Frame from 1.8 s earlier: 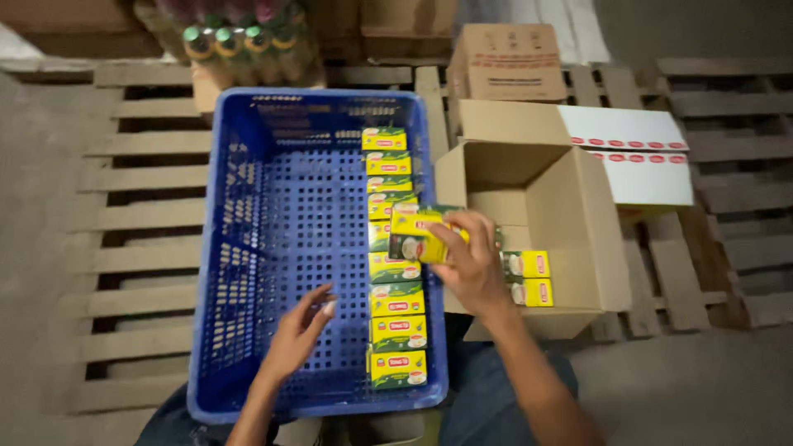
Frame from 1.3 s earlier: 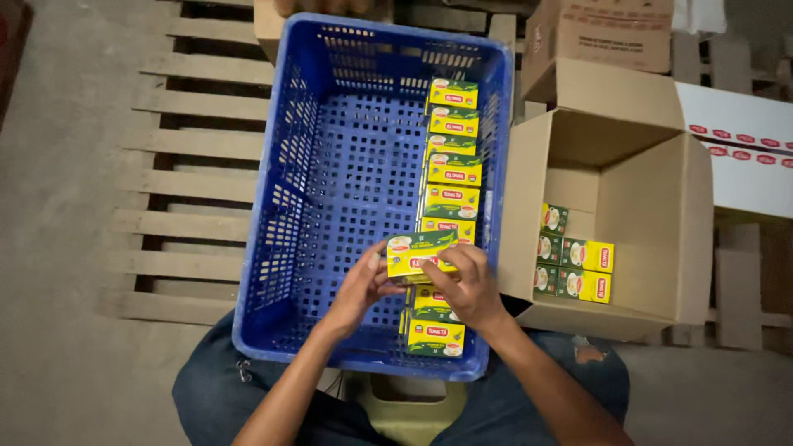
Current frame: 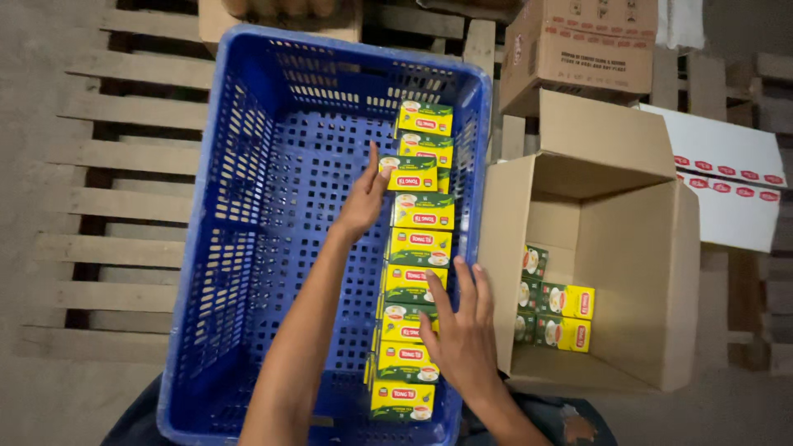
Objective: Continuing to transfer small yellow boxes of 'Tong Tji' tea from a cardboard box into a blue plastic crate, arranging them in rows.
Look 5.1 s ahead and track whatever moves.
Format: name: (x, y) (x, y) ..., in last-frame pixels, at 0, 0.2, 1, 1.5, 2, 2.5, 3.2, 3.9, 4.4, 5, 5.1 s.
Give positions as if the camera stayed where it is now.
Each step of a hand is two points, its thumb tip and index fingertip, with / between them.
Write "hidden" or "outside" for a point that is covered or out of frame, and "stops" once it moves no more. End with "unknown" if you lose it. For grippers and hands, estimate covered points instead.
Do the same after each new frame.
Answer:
yellow-green Tong Tji tea box: (409, 173) (419, 176) (431, 177) stops
yellow-green Tong Tji tea box: (534, 260) (534, 260) (534, 260) (534, 260) (534, 260) (508, 254) (505, 248) (575, 245) (375, 308) (353, 223) (357, 183)
left hand: (387, 177)/(372, 149) (400, 178)/(380, 147) (429, 184)/(394, 153) (434, 183)/(406, 147) (426, 198)/(402, 147) (292, 339)/(271, 295) (301, 375)/(294, 336) (319, 356)/(322, 316) (337, 325)/(334, 282) (339, 232)/(327, 208) (344, 190)/(329, 167)
right hand: (426, 319)/(430, 282) (426, 316)/(431, 280) (427, 316)/(429, 280) (420, 333)/(410, 316) (563, 279)/(576, 256) (511, 283)/(516, 235) (516, 278)/(515, 243) (585, 273)/(636, 229) (389, 320)/(399, 280) (411, 291)/(425, 265) (425, 288)/(436, 262)

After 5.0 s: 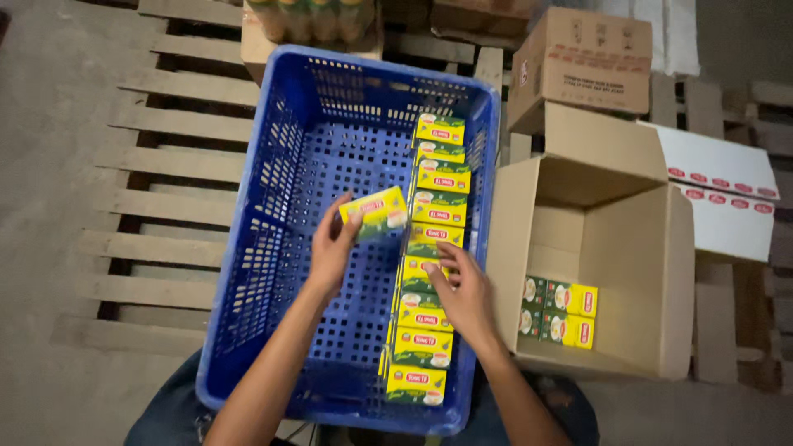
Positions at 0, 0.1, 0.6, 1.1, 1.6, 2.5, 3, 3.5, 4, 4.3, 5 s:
yellow-green Tong Tji tea box: (374, 214) (379, 180) (415, 145) (445, 153) (447, 153) (449, 146) stops
left hand: (362, 221)/(351, 201) (368, 184)/(354, 166) (402, 137)/(386, 128) (434, 144)/(416, 132) (437, 150)/(412, 136) (428, 170)/(416, 159) (416, 183)/(446, 203) (417, 191)/(444, 209) (403, 219)/(431, 221) (400, 222)/(409, 216) (340, 339)/(371, 332)
right hand: (426, 272)/(438, 251) (438, 270)/(448, 249) (438, 281)/(442, 258) (439, 283)/(442, 259) (434, 286)/(437, 261) (429, 292)/(437, 267) (427, 298)/(435, 273) (423, 302)/(430, 276) (485, 311)/(485, 288) (594, 273)/(604, 249) (569, 296)/(553, 279)

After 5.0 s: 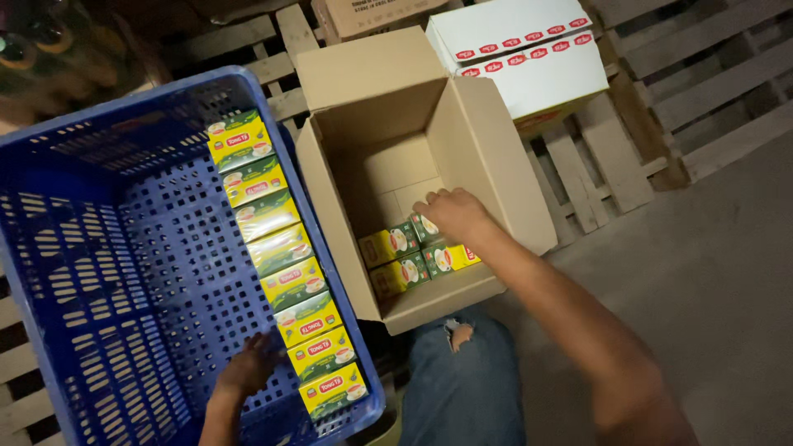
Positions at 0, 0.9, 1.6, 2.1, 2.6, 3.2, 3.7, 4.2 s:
yellow-green Tong Tji tea box: (434, 224) (392, 152) (234, 344) (214, 306) (138, 159) (173, 160) (181, 140) (224, 123)
left hand: (268, 381)/(298, 356) (232, 386)/(228, 359) (193, 369)/(204, 327) (203, 332)/(187, 309) (132, 174)/(127, 175) (176, 186)/(176, 183) (176, 148)/(186, 142) (215, 131)/(223, 137)
right hand: (441, 225)/(420, 217) (411, 188)/(414, 143) (288, 345)/(239, 363) (257, 325)/(239, 310) (290, 305)/(276, 270) (287, 309)/(276, 276) (290, 310)/(277, 275) (298, 312)/(289, 278)

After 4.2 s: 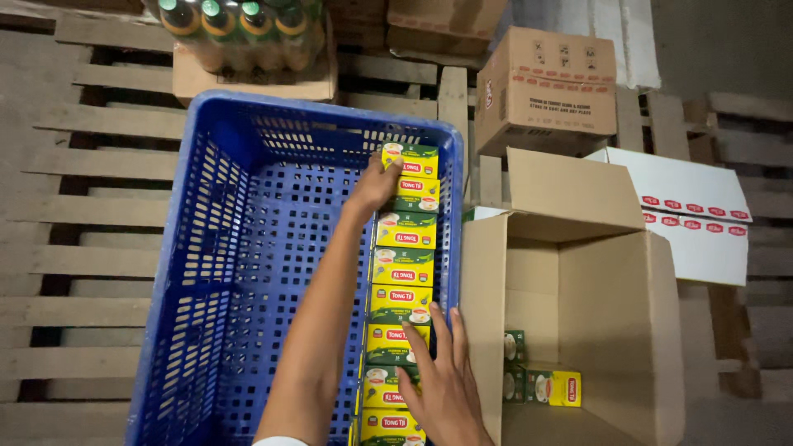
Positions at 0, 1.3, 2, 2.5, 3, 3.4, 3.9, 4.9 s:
yellow-green Tong Tji tea box: (513, 347) (513, 347) (513, 347) (487, 339) (488, 323) (496, 314) (576, 301) (340, 417)
left hand: (401, 165)/(396, 168) (400, 165)/(394, 171) (365, 290)/(346, 273) outside/(260, 432) outside/(268, 428) outside/(265, 430) outside/(277, 411) outside/(313, 387)
right hand: (401, 376)/(407, 336) (401, 376)/(406, 333) (549, 362)/(553, 335) (511, 363)/(489, 318) (512, 353)/(490, 305) (513, 349)/(508, 319) (577, 342)/(609, 296) (355, 445)/(364, 388)

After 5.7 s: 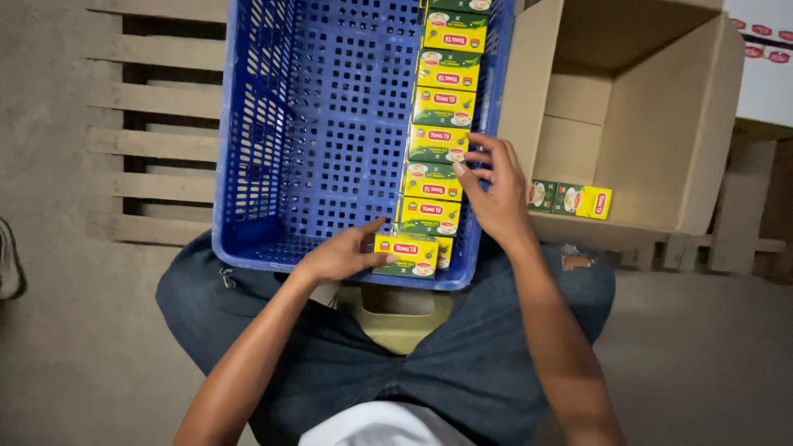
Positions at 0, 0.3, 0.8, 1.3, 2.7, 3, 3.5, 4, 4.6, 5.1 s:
yellow-green Tong Tji tea box: (405, 256) (418, 257) (429, 257) stops
yellow-green Tong Tji tea box: (582, 201) (582, 201) (582, 201) (582, 201) (563, 212) (558, 203) (562, 172) (606, 108) (465, 145) (401, 180)
left hand: (393, 268)/(388, 228) (411, 266)/(394, 227) (433, 272)/(407, 228) (441, 273)/(414, 215) (364, 248)/(341, 221) (363, 248)/(341, 220) (361, 248)/(338, 218) (364, 236)/(345, 204) (375, 202)/(382, 178) (387, 195)/(382, 163)
right hand: (460, 171)/(472, 143) (456, 176)/(465, 152) (459, 178)/(463, 153) (521, 171)/(524, 144) (573, 231)/(554, 184) (576, 226)/(560, 181) (584, 179)/(575, 154) (612, 142)/(639, 106) (491, 183)/(489, 149) (436, 215)/(420, 186)

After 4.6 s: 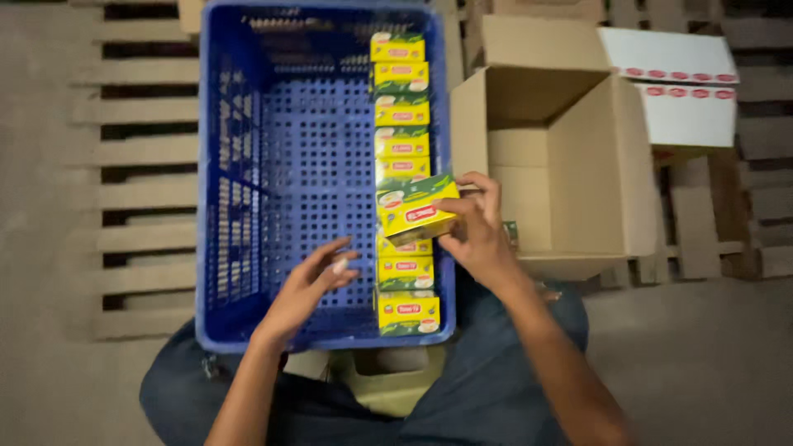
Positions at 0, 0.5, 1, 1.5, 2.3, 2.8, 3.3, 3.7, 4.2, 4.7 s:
yellow-green Tong Tji tea box: (419, 207) (367, 245) (385, 274) (406, 279) stops
yellow-green Tong Tji tea box: (509, 234) (509, 234) (509, 234) (509, 234) (509, 234) (509, 234) (498, 234) (503, 235) (505, 235) (537, 191)
left hand: (343, 270)/(349, 246) (355, 262)/(348, 231) (377, 283)/(368, 249) (401, 287)/(389, 247) (420, 289)/(391, 244) (364, 267)/(350, 250) (354, 278)/(340, 261) (356, 283)/(343, 266) (360, 291)/(346, 272) (357, 281)/(343, 265)
right hand: (447, 238)/(438, 210) (403, 273)/(383, 250) (434, 234)/(434, 207) (434, 234)/(434, 205) (485, 196)/(489, 182) (537, 212)/(530, 205) (489, 215)/(496, 237) (497, 252)/(513, 242) (512, 263)/(505, 241) (547, 207)/(552, 180)

